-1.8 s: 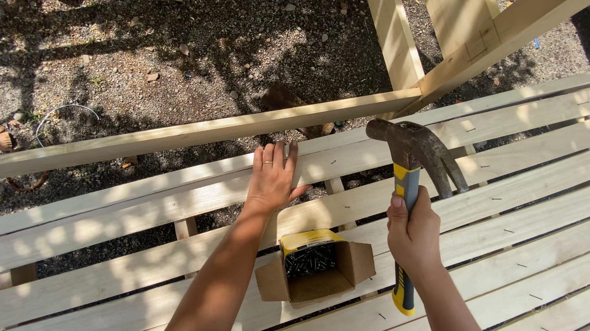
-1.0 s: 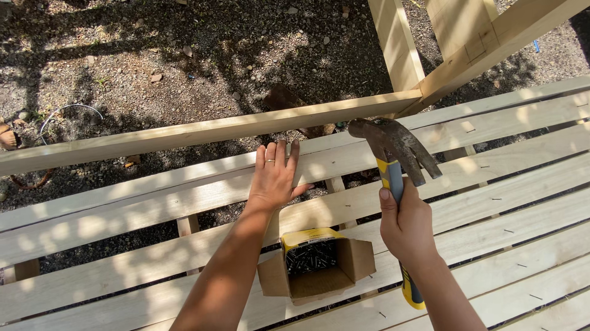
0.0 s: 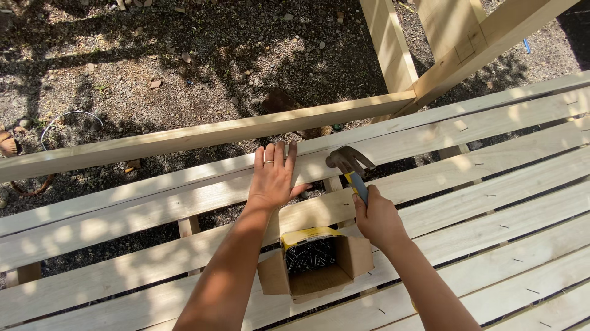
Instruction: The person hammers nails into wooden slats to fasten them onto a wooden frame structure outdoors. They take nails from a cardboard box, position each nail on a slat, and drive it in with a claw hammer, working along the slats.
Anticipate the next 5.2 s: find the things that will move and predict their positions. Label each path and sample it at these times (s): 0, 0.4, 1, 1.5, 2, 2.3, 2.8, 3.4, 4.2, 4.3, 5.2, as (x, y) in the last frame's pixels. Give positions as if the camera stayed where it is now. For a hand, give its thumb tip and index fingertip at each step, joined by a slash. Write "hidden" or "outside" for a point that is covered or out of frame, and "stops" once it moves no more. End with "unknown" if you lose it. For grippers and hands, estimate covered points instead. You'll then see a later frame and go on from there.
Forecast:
claw hammer with yellow and grey handle: (365, 200) (361, 194) (396, 217) (373, 201) (302, 207) (174, 193) outside (92, 208) (195, 172) (189, 173) (187, 213)
pale wooden slat: (301, 215) (301, 215) (301, 215) (301, 215) (301, 215) (301, 215) (301, 215) (304, 191) (314, 196) (313, 198) (324, 201)
left hand: (309, 185)/(290, 142) (295, 178)/(287, 139) (325, 240)/(329, 239) (344, 228)/(343, 227) (244, 165)/(239, 161) (157, 153)/(152, 150) outside outside outside outside outside
right hand: (355, 192)/(367, 201) (349, 188)/(358, 198) (378, 176)/(376, 191) (353, 176)/(354, 184) (272, 182)/(276, 171) (150, 163)/(160, 151) outside (109, 214)/(128, 197) (204, 179)/(215, 166) (197, 180)/(210, 168) (45, 279)/(76, 267)

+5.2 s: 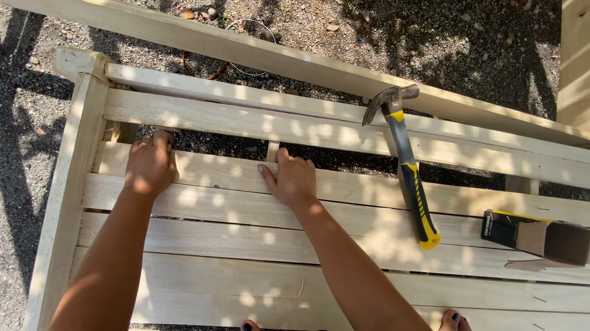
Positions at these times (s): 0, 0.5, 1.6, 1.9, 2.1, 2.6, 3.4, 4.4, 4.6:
claw hammer with yellow and grey handle: (407, 165) (407, 165) (349, 135) (273, 158) (277, 149) (283, 148) (280, 184) stops
pale wooden slat: (456, 201) (455, 202) (458, 194) (452, 191) (455, 190) (456, 190) (446, 185) hidden hidden
pale wooden slat: (461, 154) (461, 154) (461, 154) (461, 154) (461, 154) (461, 154) (461, 154) (426, 149) (424, 149)
left hand: (170, 149)/(167, 141) (168, 152)/(166, 146) (155, 141)/(150, 132) (147, 142)/(145, 136) (150, 144)/(146, 135) (150, 143)/(147, 134) (144, 137)/(144, 133) (174, 96)/(172, 90) (172, 95)/(170, 89)
right hand: (261, 167)/(280, 167) (266, 169)/(280, 170) (340, 143)/(356, 146) (246, 166)/(258, 152) (242, 163)/(260, 153) (249, 158)/(265, 147) (186, 125)/(198, 64) (188, 130)/(197, 72) (188, 129)/(198, 73)

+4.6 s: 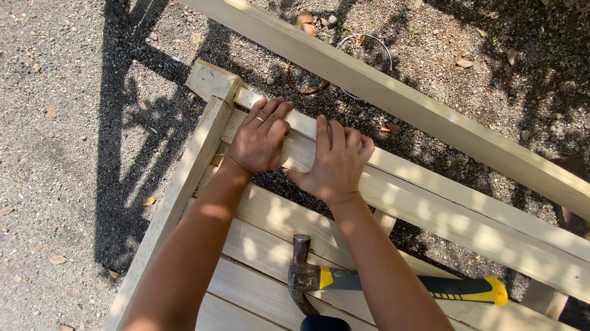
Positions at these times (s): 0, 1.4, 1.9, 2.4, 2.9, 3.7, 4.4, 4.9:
pale wooden slat: (572, 275) outside outside outside outside outside outside outside
left hand: (284, 131)/(284, 124) (276, 139)/(279, 132) (278, 136)/(280, 130) (295, 134)/(299, 128) (291, 134)/(300, 120) (389, 193)/(391, 185) (388, 192)/(386, 189) (385, 191)/(384, 188)
right hand: (289, 170)/(321, 117) (302, 164)/(318, 119) (303, 161)/(317, 120) (300, 178)/(320, 121) (379, 221)/(431, 175) (372, 213)/(420, 172) (371, 217)/(419, 174) (340, 295)/(353, 272)

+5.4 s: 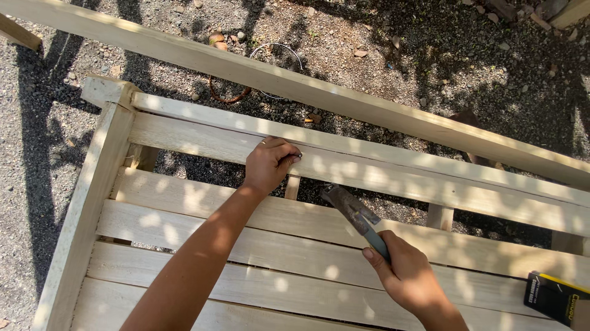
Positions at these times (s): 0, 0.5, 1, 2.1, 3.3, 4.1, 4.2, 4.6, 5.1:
claw hammer with yellow and grey handle: (380, 246) (346, 202) (357, 223) (303, 272) (303, 272) (302, 264) (304, 268) (353, 220) (370, 203)
pale wooden slat: (512, 208) (512, 208) (512, 208) (480, 194) (481, 195) (505, 196) (508, 198) (505, 194) (505, 194)
left hand: (299, 157)/(297, 154) (298, 156)/(297, 153) (276, 148)/(276, 135) (256, 150)/(249, 113) (250, 158)/(241, 113) (248, 149)/(243, 111) (246, 147)/(242, 108) (244, 141)/(243, 106) (245, 138)/(245, 103)
right hand: (367, 249)/(376, 246) (334, 204)/(345, 209) (343, 220)/(353, 227) (254, 153)/(262, 118) (252, 155)/(259, 117) (270, 279)/(282, 242) (279, 285)/(288, 251) (344, 225)/(353, 224) (360, 210)/(365, 204)

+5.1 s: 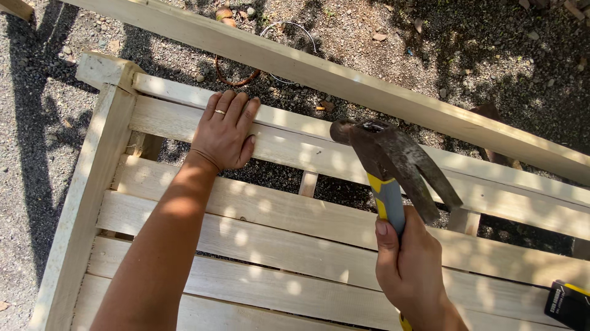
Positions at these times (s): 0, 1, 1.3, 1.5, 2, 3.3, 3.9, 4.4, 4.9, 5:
claw hammer with yellow and grey handle: (395, 221) (356, 208) (392, 206) (360, 193) (362, 189) (410, 243) stops
cardboard box of nails: (571, 307) (571, 307) (571, 307) (571, 307) (571, 307) (571, 307) (546, 317) (563, 300) (589, 293) (585, 292)
left hand: (253, 135)/(254, 96) (252, 137)/(254, 97) (254, 134)/(256, 94) (255, 136)/(256, 97) (255, 133)/(257, 94) (451, 195)/(463, 180) (540, 311)/(514, 263) (552, 291)/(522, 255) (587, 286)/(531, 235) (549, 274)/(520, 241)
right hand: (381, 226)/(385, 218) (348, 201)/(359, 208) (373, 209)/(378, 214) (350, 190)/(361, 200) (353, 191)/(366, 204) (589, 218)/outside (527, 306)/(522, 303) (532, 285)/(526, 283) (566, 276)/(566, 275) (574, 279)/(570, 274)

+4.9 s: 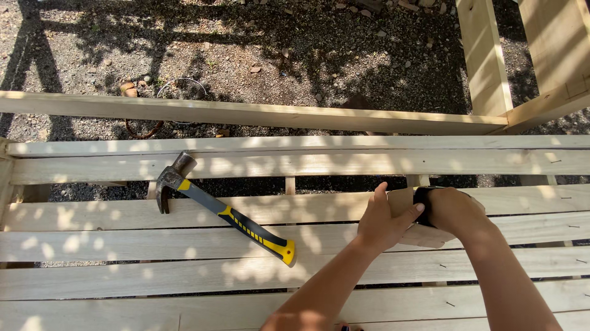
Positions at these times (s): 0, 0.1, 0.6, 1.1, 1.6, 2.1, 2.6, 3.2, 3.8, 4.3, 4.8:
claw hammer with yellow and grey handle: (225, 212) (225, 212) (225, 212) (225, 212) (225, 212) (225, 212) (241, 180) (354, 211) (348, 221) stops
cardboard box of nails: (431, 216) (431, 216) (430, 201) stops
pale wooden slat: (350, 207) (350, 207) (360, 205) (356, 197) (352, 193) stops
small steel nail: hidden hidden hidden (320, 177) (310, 197) (263, 203) (211, 214) (291, 191) (296, 196) stops
left hand: (416, 208)/(381, 184) (390, 209)/(372, 191) (210, 216)/(189, 206) (222, 211)/(196, 201) (227, 215)/(207, 201) (261, 211)/(256, 198) (213, 216)/(212, 212) (291, 191)/(289, 192) (295, 198)/(294, 197) stops
right hand: (422, 209)/(428, 210) (422, 209)/(424, 207) (321, 193)/(325, 192) (324, 180)/(329, 180) (314, 192)/(316, 192) (268, 204)/(274, 201) (248, 191)/(253, 182) (343, 196)/(351, 209) (336, 205)/(342, 219) (339, 217)/(345, 227) (338, 218)/(342, 231)

